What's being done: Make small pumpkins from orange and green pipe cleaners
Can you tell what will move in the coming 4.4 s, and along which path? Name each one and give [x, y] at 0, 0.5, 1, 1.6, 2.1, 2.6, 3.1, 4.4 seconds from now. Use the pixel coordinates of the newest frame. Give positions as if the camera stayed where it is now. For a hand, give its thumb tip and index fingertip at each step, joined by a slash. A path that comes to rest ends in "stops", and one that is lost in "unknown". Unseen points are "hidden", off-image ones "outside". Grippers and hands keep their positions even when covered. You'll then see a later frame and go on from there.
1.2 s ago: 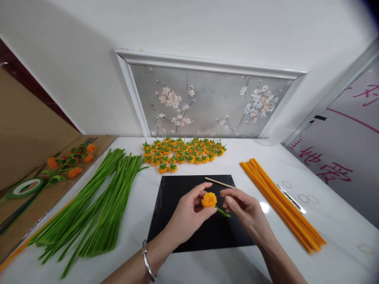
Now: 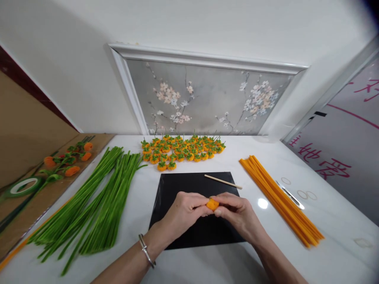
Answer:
orange pipe cleaner pumpkin with green stem: [213, 204] [211, 199] [210, 201] [206, 195] [207, 191] [208, 192] [204, 193] [201, 188]
left hand: [208, 207]/[213, 219] [211, 205]/[214, 192] [212, 203]/[214, 200] [205, 196]/[207, 186] [213, 203]/[207, 184] [204, 199]/[209, 186] [210, 201]/[206, 185] [205, 191]/[207, 181]
right hand: [214, 210]/[210, 200] [214, 209]/[211, 194] [212, 206]/[209, 200] [214, 201]/[211, 193] [216, 197]/[212, 195] [212, 203]/[210, 201] [213, 204]/[210, 200] [214, 199]/[212, 197]

